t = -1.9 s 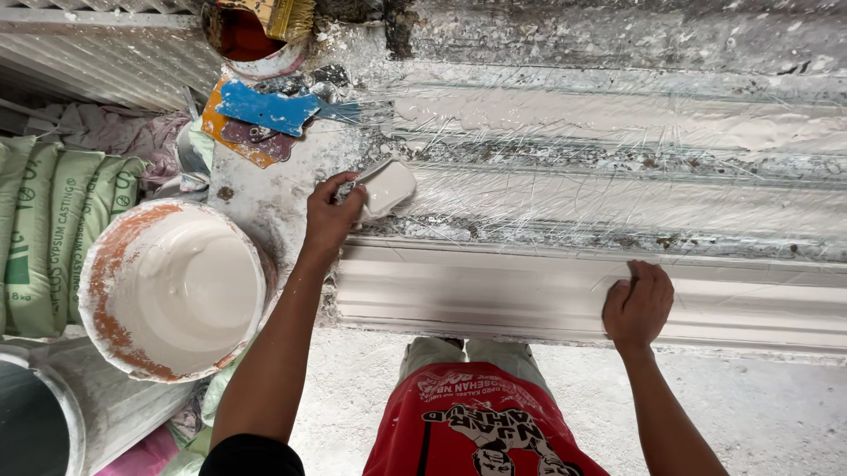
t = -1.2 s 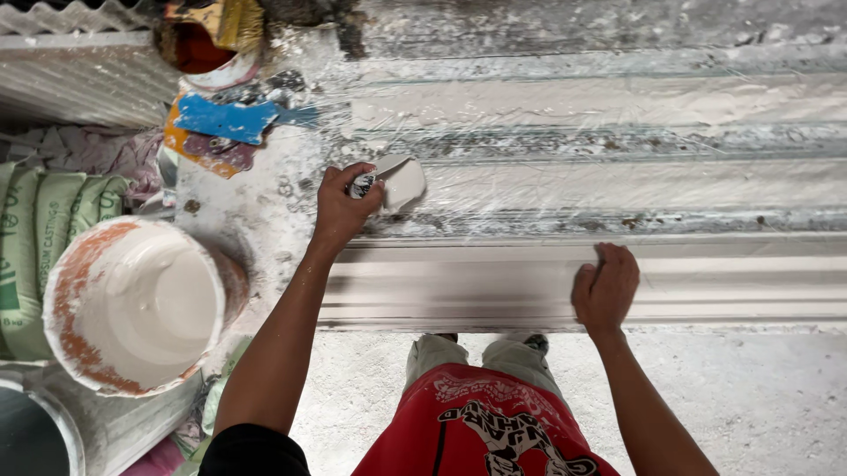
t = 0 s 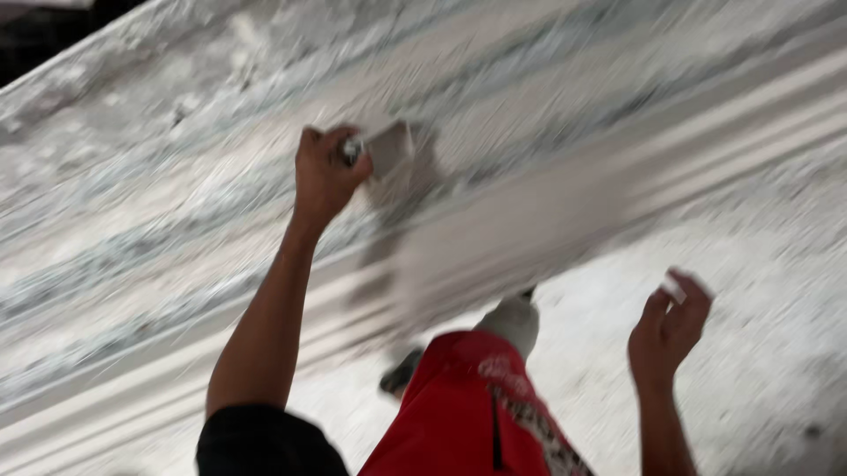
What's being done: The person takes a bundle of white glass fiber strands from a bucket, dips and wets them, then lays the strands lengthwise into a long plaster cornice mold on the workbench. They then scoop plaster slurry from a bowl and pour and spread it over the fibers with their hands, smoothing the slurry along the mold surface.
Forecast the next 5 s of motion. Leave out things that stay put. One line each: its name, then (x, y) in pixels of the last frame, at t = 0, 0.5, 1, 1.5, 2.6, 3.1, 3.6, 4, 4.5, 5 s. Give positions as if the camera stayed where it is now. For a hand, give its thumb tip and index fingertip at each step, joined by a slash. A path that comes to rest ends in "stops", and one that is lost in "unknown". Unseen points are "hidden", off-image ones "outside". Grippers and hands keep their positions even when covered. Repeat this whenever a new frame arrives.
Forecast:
small rectangular plastic scoop: (384, 149) (629, 17) outside outside (610, 37) (438, 134) (219, 244) outside outside outside
left hand: (366, 153)/(352, 133) (623, 41)/(609, 12) outside outside (647, 47)/(622, 33) (466, 145)/(438, 132) (251, 254)/(212, 247) (42, 297)/outside outside outside
right hand: (661, 297)/(673, 281) outside outside outside outside (626, 151)/(613, 140) (426, 216)/(412, 203) (202, 233)/(183, 226) (49, 261)/(26, 242) outside

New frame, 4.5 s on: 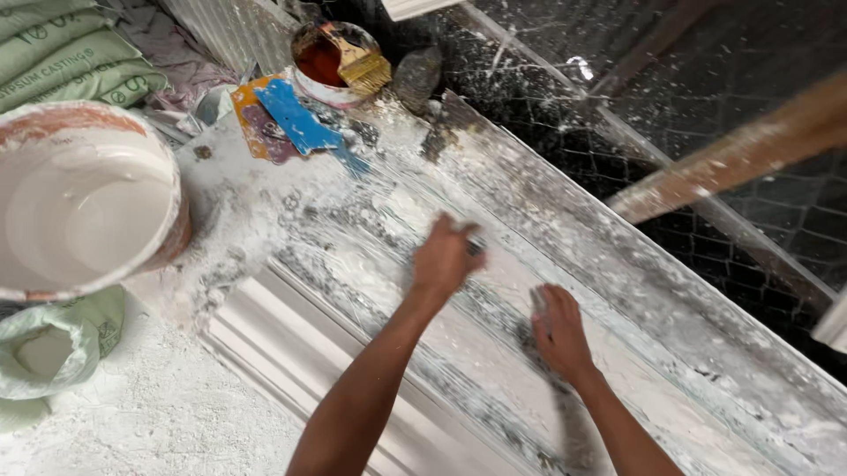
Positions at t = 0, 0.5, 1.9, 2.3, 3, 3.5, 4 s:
small rectangular plastic scoop: (466, 238) (293, 178) hidden hidden hidden hidden hidden
left hand: (470, 248)/(460, 216) (283, 202)/(272, 208) (510, 408)/(483, 378) outside outside outside outside
right hand: (537, 317)/(542, 290) (423, 246)/(422, 210) (589, 368)/(573, 327) outside/(706, 431) outside outside outside

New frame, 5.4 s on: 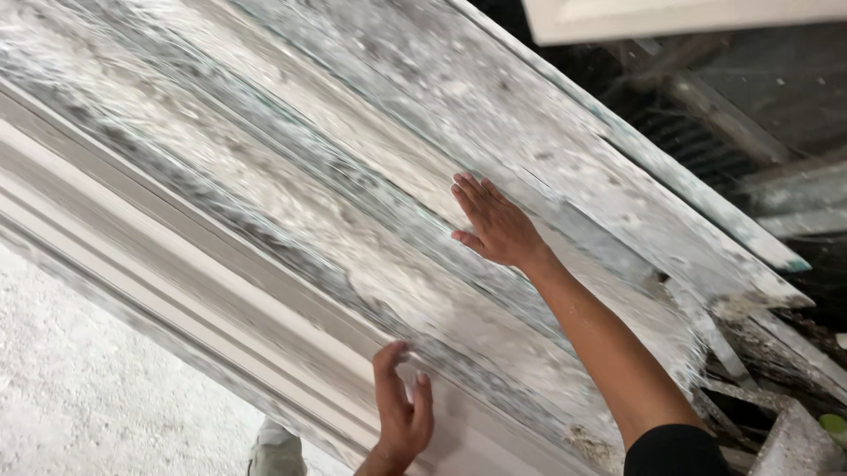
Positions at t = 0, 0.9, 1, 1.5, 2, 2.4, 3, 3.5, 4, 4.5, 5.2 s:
left hand: (414, 368)/(395, 339) outside outside outside outside outside outside outside outside outside outside
right hand: (451, 234)/(455, 184) outside outside outside outside outside outside outside outside outside outside

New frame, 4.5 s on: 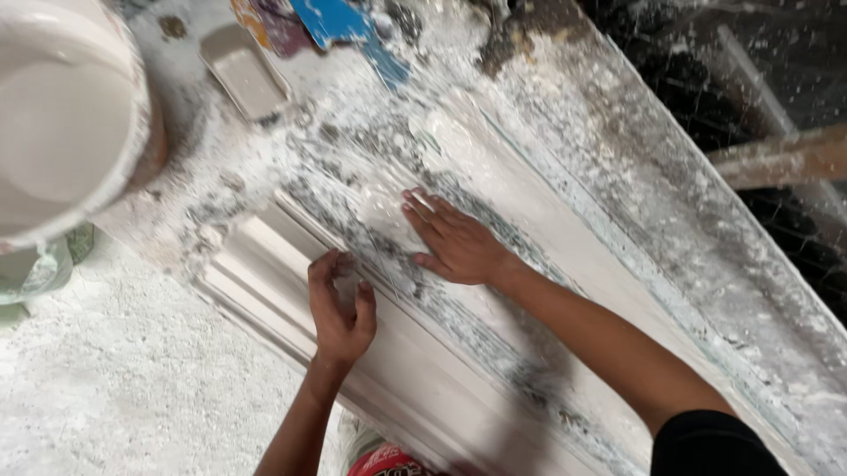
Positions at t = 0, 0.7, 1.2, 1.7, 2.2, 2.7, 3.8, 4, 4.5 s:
left hand: (362, 282)/(335, 251) outside outside outside outside outside outside outside outside
right hand: (413, 257)/(410, 205) (623, 446)/(614, 395) outside outside outside outside outside outside outside

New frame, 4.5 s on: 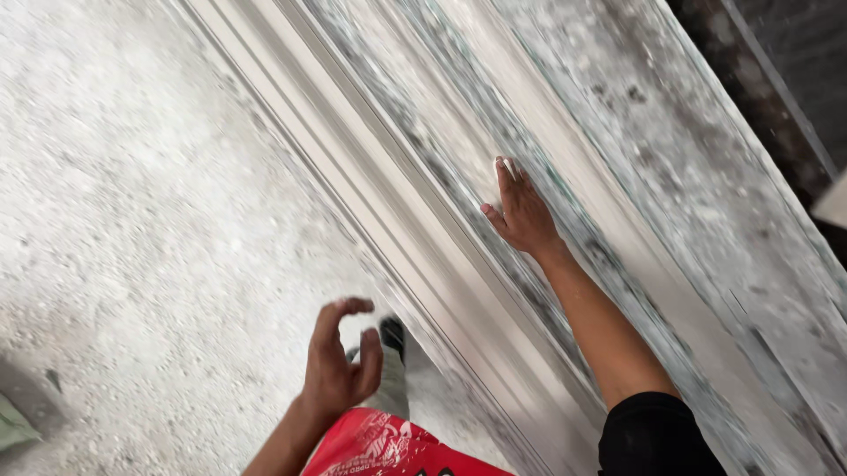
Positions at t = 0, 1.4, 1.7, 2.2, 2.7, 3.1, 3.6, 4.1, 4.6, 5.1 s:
left hand: (370, 327)/(345, 296) outside outside outside outside outside outside outside outside (384, 41)/(407, 63)
right hand: (483, 206)/(502, 161) outside outside outside outside outside outside outside outside (344, 66)/(384, 84)

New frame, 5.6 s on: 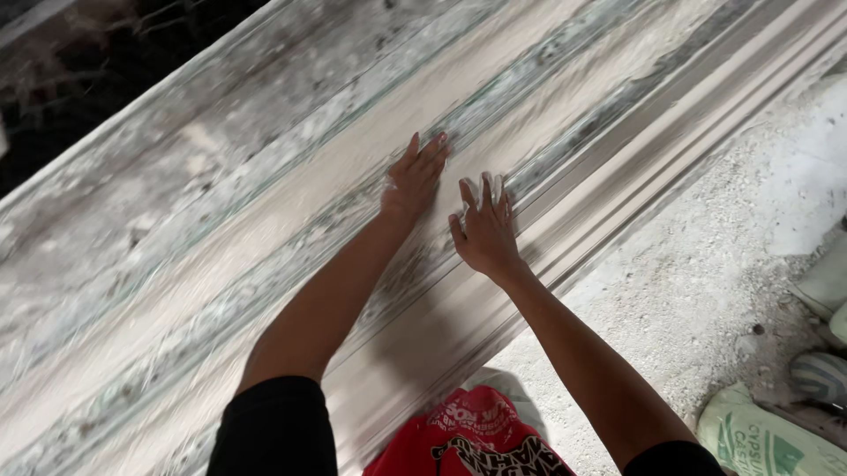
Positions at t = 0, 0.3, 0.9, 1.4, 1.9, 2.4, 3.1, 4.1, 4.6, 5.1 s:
left hand: (426, 183)/(447, 154) (502, 119)/(530, 88) (608, 21)/outside outside outside outside outside outside outside outside
right hand: (453, 218)/(467, 182) (531, 162)/(546, 128) (680, 36)/(691, 5) outside outside outside outside outside outside outside

